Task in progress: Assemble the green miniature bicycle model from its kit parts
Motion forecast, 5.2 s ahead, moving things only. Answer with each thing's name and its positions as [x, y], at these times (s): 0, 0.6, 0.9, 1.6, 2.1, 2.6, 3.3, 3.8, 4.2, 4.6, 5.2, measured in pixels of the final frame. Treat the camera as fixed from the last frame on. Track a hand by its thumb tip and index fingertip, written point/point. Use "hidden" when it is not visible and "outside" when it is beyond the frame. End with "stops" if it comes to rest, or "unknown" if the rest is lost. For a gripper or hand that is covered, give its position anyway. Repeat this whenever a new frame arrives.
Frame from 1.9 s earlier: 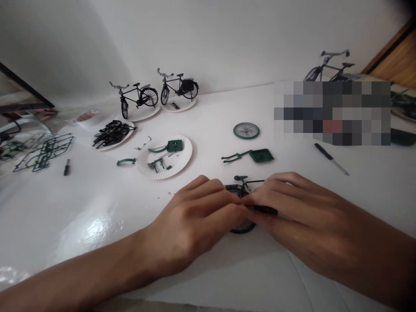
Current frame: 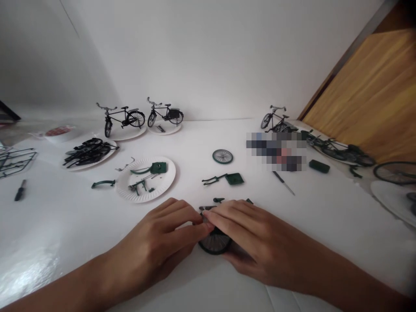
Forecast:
green miniature bicycle frame with rear wheel: [216, 232] [211, 228] [208, 227] [238, 183] [239, 189] [237, 184] [246, 190] [249, 196] [245, 201] [240, 204] [227, 192]
left hand: [196, 236]/[214, 233] [183, 223]/[201, 217] [183, 220]/[200, 212] [243, 204]/[229, 193] [248, 213]/[237, 190] [246, 231]/[238, 190] [235, 220]/[245, 185] [245, 232]/[257, 195] [228, 214]/[241, 201] [232, 216]/[236, 207] [219, 208]/[234, 213]
right hand: [228, 246]/[207, 216] [228, 235]/[204, 216] [230, 233]/[203, 215] [248, 189]/[249, 159] [257, 196]/[258, 174] [260, 192]/[256, 191] [249, 219]/[252, 217] [246, 214]/[248, 215] [248, 212]/[251, 213] [245, 215]/[247, 214] [244, 227]/[222, 207]

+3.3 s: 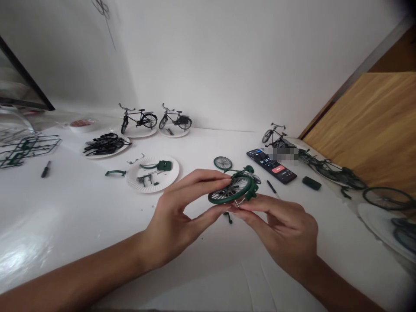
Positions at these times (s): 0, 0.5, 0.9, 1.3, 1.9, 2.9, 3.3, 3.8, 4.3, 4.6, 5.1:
green miniature bicycle frame with rear wheel: [237, 187] [238, 193] [235, 196] [231, 199] [221, 189] [226, 169] [216, 174] stops
left hand: [225, 209]/[235, 180] [231, 217]/[242, 189] [220, 204]/[231, 194] [223, 206]/[226, 199] [214, 201]/[225, 206] [223, 187]/[219, 190] [210, 186]/[217, 189] [210, 189]/[217, 192] [208, 189]/[219, 189] [209, 190]/[217, 191] [210, 190]/[220, 187]
right hand: [237, 213]/[239, 209] [235, 209]/[236, 208] [237, 208]/[239, 208] [234, 210]/[236, 209] [232, 220]/[216, 201] [220, 183]/[219, 172] [214, 186]/[214, 177] [214, 188]/[211, 179] [214, 185]/[213, 178] stops

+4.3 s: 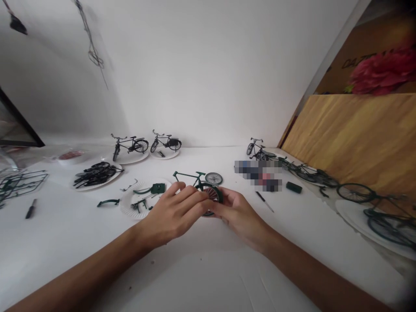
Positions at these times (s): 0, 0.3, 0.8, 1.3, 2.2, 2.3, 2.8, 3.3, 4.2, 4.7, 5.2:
left hand: [200, 206]/[210, 205] [200, 207]/[208, 207] [202, 207]/[210, 203] [200, 205]/[207, 205] [198, 205]/[209, 202] [199, 206]/[210, 202] [199, 204]/[206, 204] [199, 203]/[205, 204] [201, 204]/[195, 210] stops

